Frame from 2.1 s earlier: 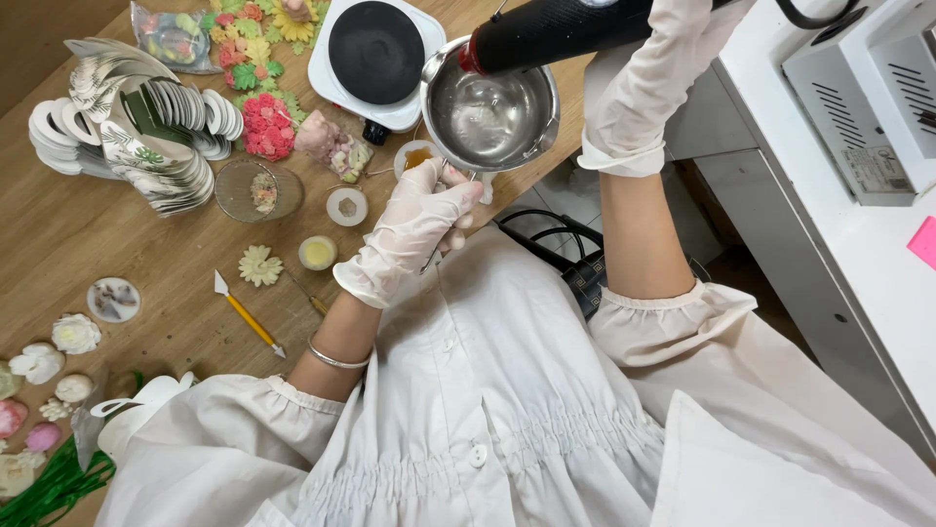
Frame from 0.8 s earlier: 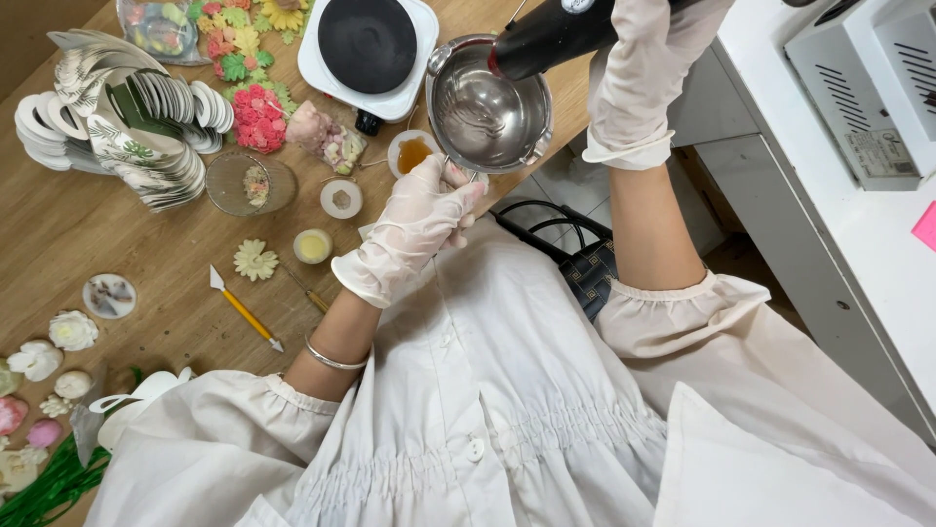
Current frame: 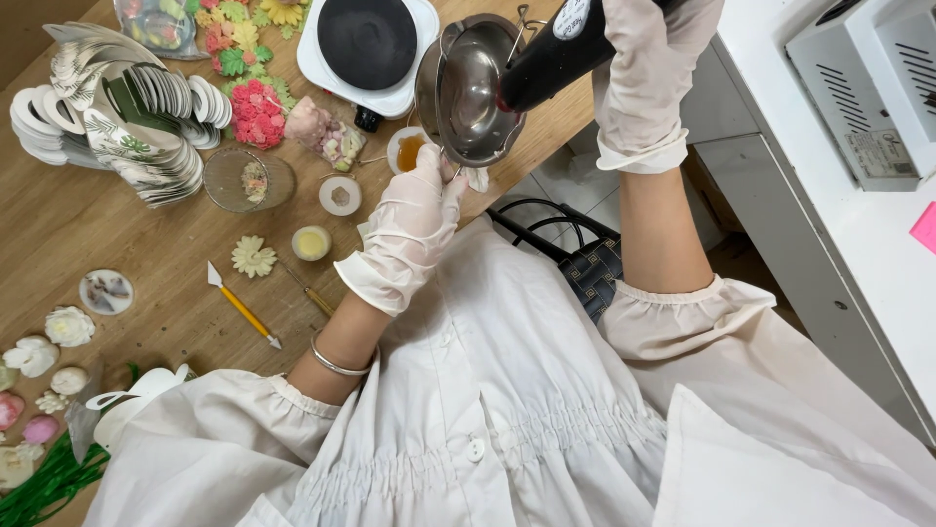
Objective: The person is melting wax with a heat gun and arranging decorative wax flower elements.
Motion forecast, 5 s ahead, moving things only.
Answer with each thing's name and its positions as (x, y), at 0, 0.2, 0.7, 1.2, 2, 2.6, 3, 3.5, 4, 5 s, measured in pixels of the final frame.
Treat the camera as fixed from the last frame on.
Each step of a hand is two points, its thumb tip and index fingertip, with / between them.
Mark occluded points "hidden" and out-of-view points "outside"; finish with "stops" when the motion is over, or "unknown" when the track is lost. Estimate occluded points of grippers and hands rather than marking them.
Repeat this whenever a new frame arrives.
stainless steel melting pot: (471, 91) (469, 87) (462, 84) (461, 82) (450, 77) (457, 78) (460, 78) (458, 79) (461, 79) (474, 85)
black heat gun with red nozzle: (592, 32) (593, 35) (583, 40) (584, 43) (619, 44) (620, 46) (616, 48) (614, 46) (597, 45) (586, 49)
right hand: (631, 1)/outside (625, 13)/outside (622, 13)/(641, 6) (632, 3)/outside (614, 35)/(660, 7) (632, 28)/outside (665, 22)/outside (640, 28)/(682, 1) (646, 22)/(669, 3) (637, 7)/(642, 11)

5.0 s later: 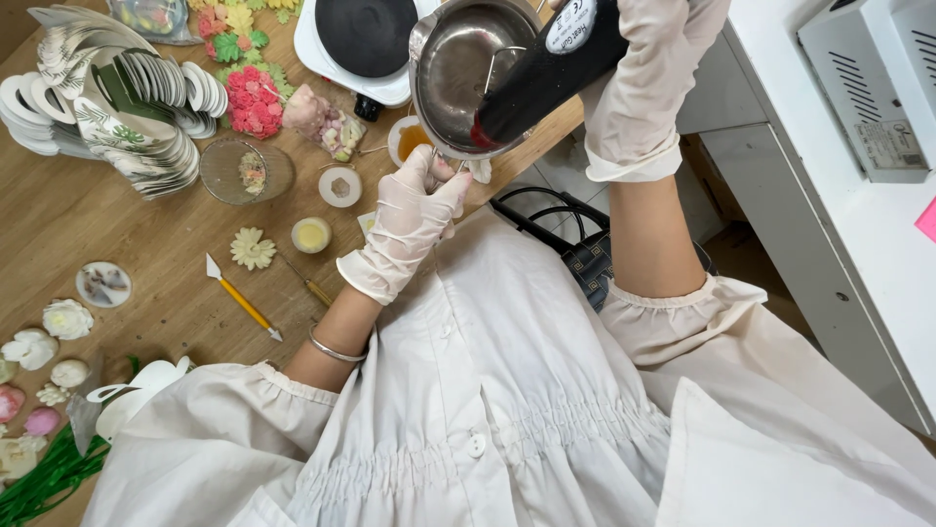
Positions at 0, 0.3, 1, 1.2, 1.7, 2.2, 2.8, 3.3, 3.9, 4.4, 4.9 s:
stainless steel melting pot: (474, 78) (482, 80) (475, 84) (470, 87) (473, 96) (481, 105) (489, 108) (494, 111) (489, 108) stops
black heat gun with red nozzle: (588, 41) (585, 41) (605, 22) (612, 16) (621, 24) (641, 15) (623, 18) (631, 8) outside outside outside
left hand: (466, 175)/(450, 181) (473, 178)/(453, 184) (476, 178)/(451, 183) (474, 176)/(451, 180) (480, 178)/(464, 181) (490, 183)/(474, 191) (498, 191)/(484, 195) (502, 194)/(488, 198) (501, 188)/(489, 193) stops
right hand: outside/(646, 3) outside/(658, 8) outside outside outside outside outside outside outside outside outside

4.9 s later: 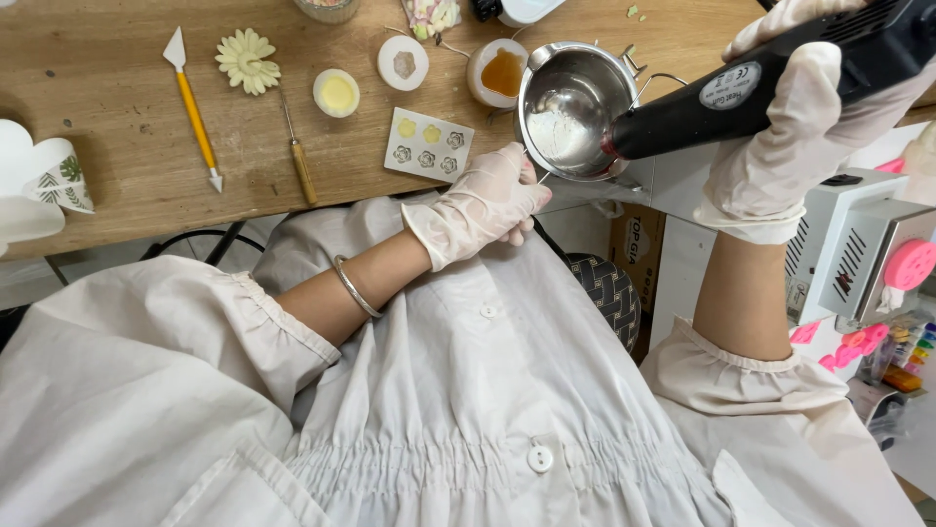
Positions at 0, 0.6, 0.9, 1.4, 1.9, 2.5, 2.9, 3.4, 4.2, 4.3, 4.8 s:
black heat gun with red nozzle: (760, 91) (757, 89) (750, 88) (742, 83) (736, 81) (735, 85) (728, 86) (724, 86) (728, 80) (736, 77) (743, 70)
right hand: (807, 49)/(827, 18) (791, 59)/(929, 5) (787, 62)/(929, 13) (754, 86)/(877, 51) (770, 57)/(910, 20) (774, 44)/outside (768, 47)/(879, 7) (770, 56)/(889, 15) (779, 46)/(892, 13) (789, 43)/(897, 5) (797, 30)/outside

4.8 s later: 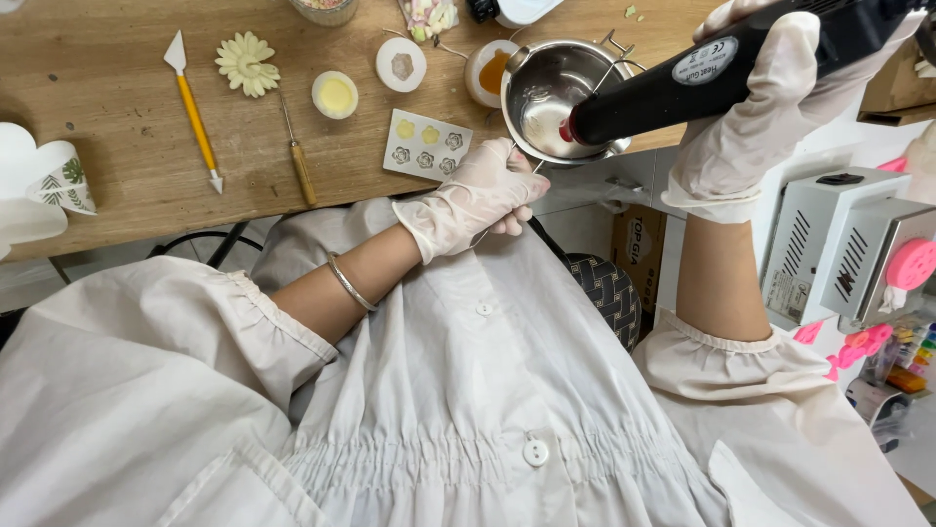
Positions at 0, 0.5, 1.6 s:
black heat gun with red nozzle: (731, 69) (731, 61) (723, 20)
right hand: (783, 30)/outside (791, 20)/outside outside

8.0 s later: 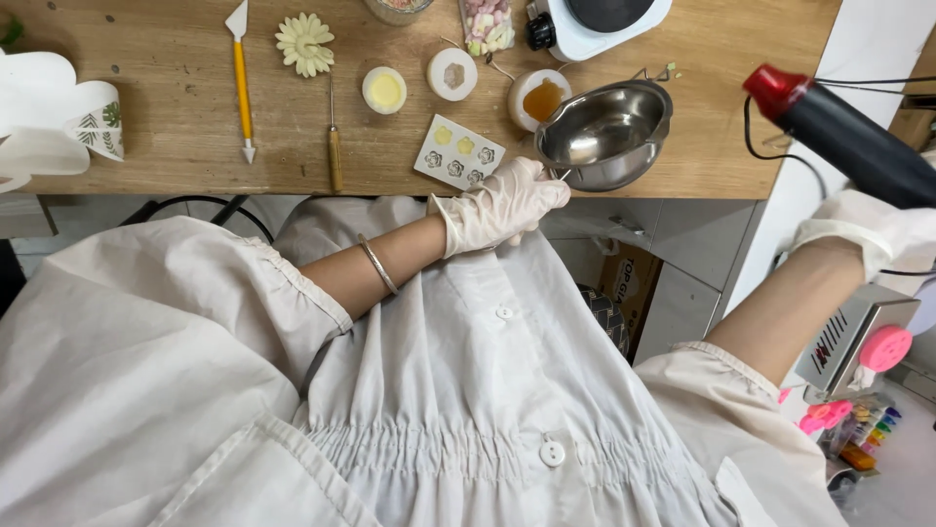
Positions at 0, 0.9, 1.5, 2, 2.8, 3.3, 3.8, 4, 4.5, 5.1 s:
stainless steel melting pot: (605, 136) (584, 149) (580, 93) (578, 96) (579, 101) (572, 116) (574, 142) (566, 152) (556, 170) (558, 178)
black heat gun with red nozzle: (870, 149) (787, 56) (779, 85) (789, 90) (800, 83) (826, 126) stops
crumpled white tissue: hidden hidden (600, 160) (600, 160) (600, 160) (655, 156) (713, 151) (613, 99) (579, 110) (571, 110)
left hand: (569, 189)/(555, 199) (527, 208)/(508, 216) (506, 159)/(488, 185) (509, 157)/(492, 185) (511, 162)/(490, 187) (501, 175)/(484, 196) (515, 217)/(496, 207) (509, 225)/(493, 216) (500, 233)/(492, 218) (492, 230)/(484, 210)
right hand: outside (777, 100)/(753, 77) (782, 105)/(736, 91) (776, 105)/(730, 102) (762, 105)/(775, 100) (545, 155)/(553, 145) (707, 132)/(730, 132) (616, 103)/(646, 74) (576, 102)/(608, 66) (568, 105)/(576, 108)

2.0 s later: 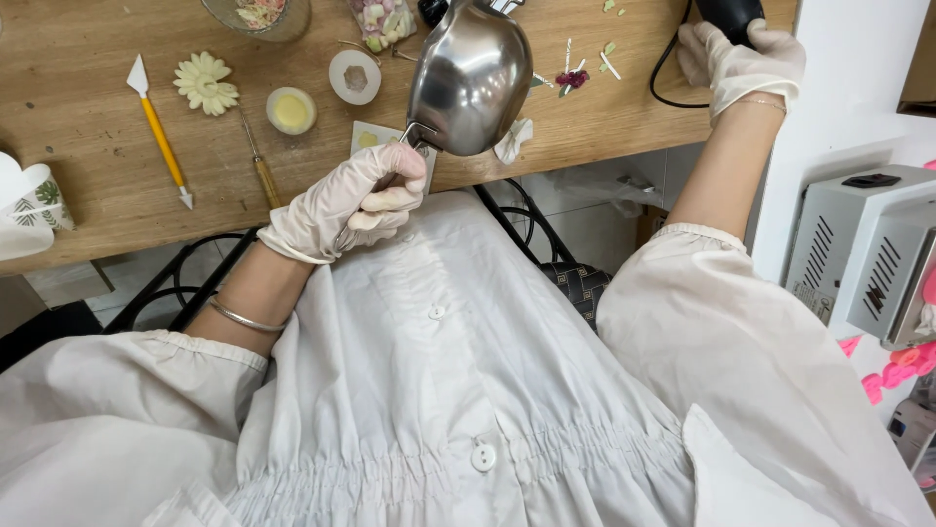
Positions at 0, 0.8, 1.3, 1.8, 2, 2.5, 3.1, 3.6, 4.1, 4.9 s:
stainless steel melting pot: (471, 81) (474, 85) (477, 101) (489, 127) (488, 138) (488, 157) (492, 165) (488, 165) (483, 157) (488, 139)
black heat gun with red nozzle: (728, 13) (703, 9) (698, 59) stops
crumpled white tissue: (513, 141) (513, 141) (568, 124) (628, 106) (516, 73) (492, 91) (489, 92) (478, 92) (479, 39) (457, 69)
left hand: (417, 158)/(404, 190) (421, 162)/(404, 192) (419, 176)/(407, 201) (445, 216)/(425, 208) (445, 224)/(428, 218) (443, 233)/(433, 219) (435, 231)/(424, 212) (430, 234)/(422, 212) (432, 225)/(424, 203) (437, 223)/(428, 196)
right hand: (755, 25)/(706, 33) (725, 32)/(741, 22) (509, 137)/(516, 125) (623, 86)/(657, 78) (524, 76)/(547, 38) (489, 83)/(507, 39) (482, 88)/(493, 89) (478, 85)/(485, 83) (495, 38)/(493, 40) (446, 65)/(462, 83)

